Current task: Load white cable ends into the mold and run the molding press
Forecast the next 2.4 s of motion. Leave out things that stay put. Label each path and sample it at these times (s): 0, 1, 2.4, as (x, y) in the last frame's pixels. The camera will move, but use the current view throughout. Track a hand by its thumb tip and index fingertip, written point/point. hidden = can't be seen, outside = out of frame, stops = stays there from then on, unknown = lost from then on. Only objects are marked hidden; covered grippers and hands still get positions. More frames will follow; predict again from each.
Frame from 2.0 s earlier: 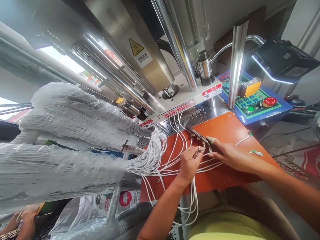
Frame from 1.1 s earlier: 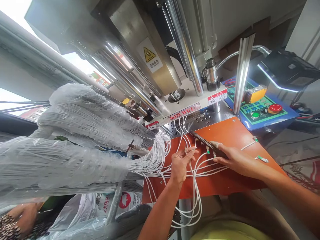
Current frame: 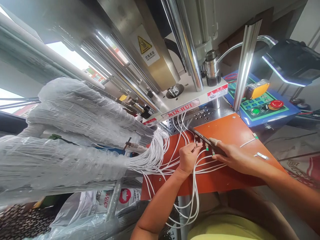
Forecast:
left hand: (202, 147)/(204, 145) (193, 145)/(193, 143) (205, 143)/(204, 143)
right hand: (215, 157)/(208, 142) (215, 157)/(209, 145) (224, 159)/(217, 146)

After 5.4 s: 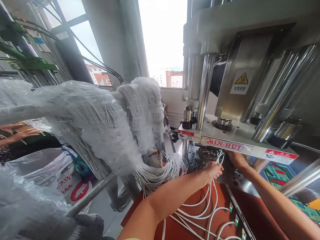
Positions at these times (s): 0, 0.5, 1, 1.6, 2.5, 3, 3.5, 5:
long metal fixture bar: (240, 215) (240, 215) (240, 215) outside (228, 165) hidden hidden hidden
long metal fixture bar: hidden hidden (238, 176) (243, 191) (250, 196) stops
bunch of white cables: (213, 227) (213, 227) (213, 227) outside (221, 209) (211, 184) (209, 186) (209, 187)
bunch of white cables: (212, 183) (197, 183) (169, 142) hidden hidden hidden hidden hidden
left hand: (225, 167)/(225, 172) (199, 165)/(198, 168) (168, 137)/(161, 139) (236, 216)/(241, 209) (216, 166)/(220, 160) (207, 150)/(205, 145) (208, 149)/(208, 145) (217, 158)/(219, 154)

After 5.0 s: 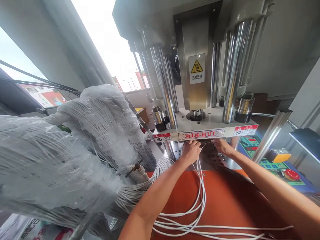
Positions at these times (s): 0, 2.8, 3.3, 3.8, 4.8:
bunch of white cables: (220, 231) (220, 231) (220, 231) (220, 231) outside

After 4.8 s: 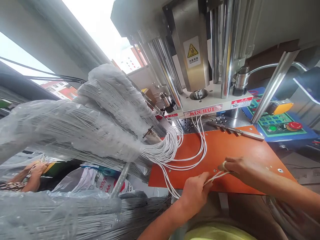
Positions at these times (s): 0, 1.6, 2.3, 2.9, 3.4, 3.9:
long metal fixture bar: (236, 131) hidden (230, 143) (231, 144) (228, 143) (230, 144)
bunch of white cables: (213, 178) (206, 176) (210, 181) (210, 177) (206, 176) (207, 175)
left hand: (213, 184)/(215, 178) (227, 152)/(229, 158) (239, 158)/(236, 163) (236, 149)/(236, 156) (225, 145)/(226, 148) (232, 152)/(230, 155)

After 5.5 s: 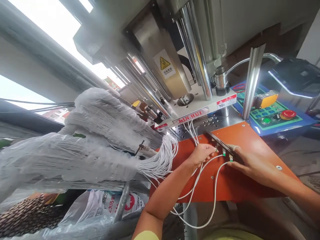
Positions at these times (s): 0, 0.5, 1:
right hand: (231, 162)/(226, 149) (232, 162)/(227, 149) (231, 162)/(230, 155)

